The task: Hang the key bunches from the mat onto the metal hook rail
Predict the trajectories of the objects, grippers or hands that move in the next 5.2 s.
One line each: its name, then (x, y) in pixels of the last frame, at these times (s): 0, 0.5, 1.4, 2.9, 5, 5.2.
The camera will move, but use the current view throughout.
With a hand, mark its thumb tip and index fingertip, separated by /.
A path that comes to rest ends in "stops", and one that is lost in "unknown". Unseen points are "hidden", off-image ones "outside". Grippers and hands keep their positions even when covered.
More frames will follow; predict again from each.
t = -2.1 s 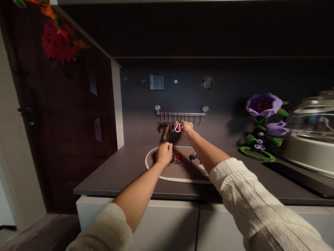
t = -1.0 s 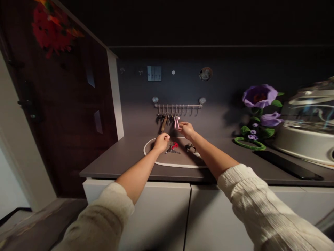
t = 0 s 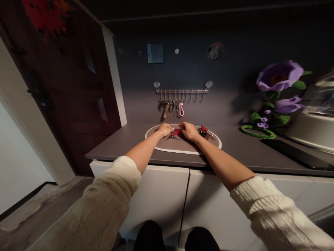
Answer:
small silver key bunch: (171, 135) (172, 134) (174, 131) (181, 121) hidden (185, 109)
left hand: (175, 129)/(172, 131) (176, 130)/(174, 131) (175, 124)/(174, 125) (177, 120)/(177, 123) (176, 124)/(175, 128) (176, 124)/(175, 128)
right hand: (182, 128)/(178, 127) (181, 128)/(178, 126) (178, 125)/(177, 125) (184, 116)/(184, 118) unknown

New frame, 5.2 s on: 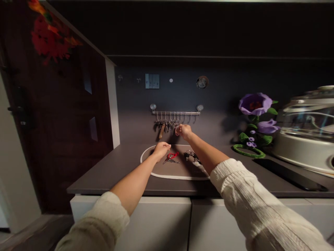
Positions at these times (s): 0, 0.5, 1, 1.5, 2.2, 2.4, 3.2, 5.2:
key bunch with red strap: (171, 158) (171, 158) (171, 158) (170, 156) (169, 151) (169, 151) (175, 148) (181, 127)
left hand: (171, 145)/(170, 149) (171, 150)/(171, 150) (170, 155)/(168, 156) (171, 150)/(169, 151) (170, 140)/(169, 142) (169, 139)/(168, 141) (170, 142)/(169, 143) (173, 149)/(173, 152)
right hand: (179, 125)/(178, 126) (178, 134)/(178, 133) (175, 147)/(173, 145) (175, 149)/(172, 148) (169, 147)/(168, 145) (169, 146)/(169, 146) (173, 141)/(174, 142) (181, 119)/(182, 119)

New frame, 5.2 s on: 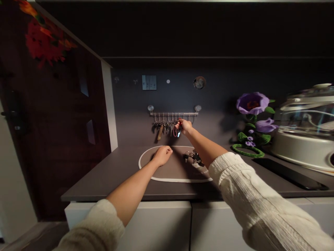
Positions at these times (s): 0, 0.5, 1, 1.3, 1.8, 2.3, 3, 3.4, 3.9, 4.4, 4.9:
left hand: (172, 151)/(172, 154) (172, 151)/(172, 154) (172, 152)/(172, 155) (172, 153)/(172, 155) (173, 154)/(173, 154) (179, 151)/(180, 152) (184, 149)/(186, 150) (186, 152)/(187, 154) (184, 152)/(185, 153) (184, 149)/(184, 149) (183, 144)/(183, 144)

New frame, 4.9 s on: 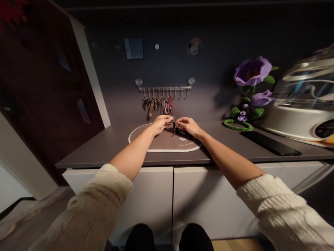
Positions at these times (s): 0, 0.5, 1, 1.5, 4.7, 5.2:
key bunch with black keys: (174, 125) (172, 123) (174, 124) (175, 127) hidden (175, 107)

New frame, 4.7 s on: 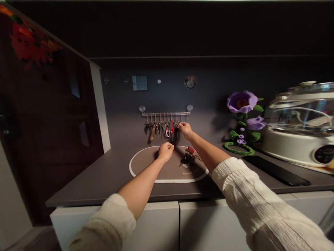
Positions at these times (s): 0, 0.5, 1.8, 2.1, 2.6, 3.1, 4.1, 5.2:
key bunch with brown fob: (187, 160) (187, 160) (187, 158) (186, 158) (184, 156) (184, 157) (187, 156) (185, 129)
left hand: (173, 146)/(174, 148) (177, 148)/(177, 149) (180, 151)/(181, 153) (178, 148)/(178, 149) (176, 145)/(176, 145) (176, 145)/(177, 145) (182, 148)/(181, 150) (177, 148)/(177, 152)

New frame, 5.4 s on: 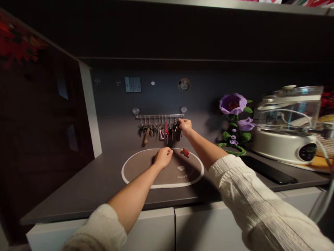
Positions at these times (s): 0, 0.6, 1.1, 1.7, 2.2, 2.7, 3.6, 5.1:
key with red tag: (185, 152) (185, 152) (185, 152) (185, 152) (185, 152) (181, 152) (176, 150) (176, 152)
left hand: (172, 151)/(172, 155) (172, 151)/(172, 155) (172, 151)/(172, 154) (173, 153)/(174, 155) (174, 155)/(175, 156) (175, 155)/(175, 156) (169, 148)/(170, 149) (175, 145)/(174, 148)
right hand: (176, 117)/(177, 121) (176, 121)/(177, 124) (178, 126)/(178, 126) (185, 143)/(184, 143) (182, 154)/(184, 152) (180, 152)/(182, 152) (177, 149)/(177, 151) (176, 148)/(178, 149)

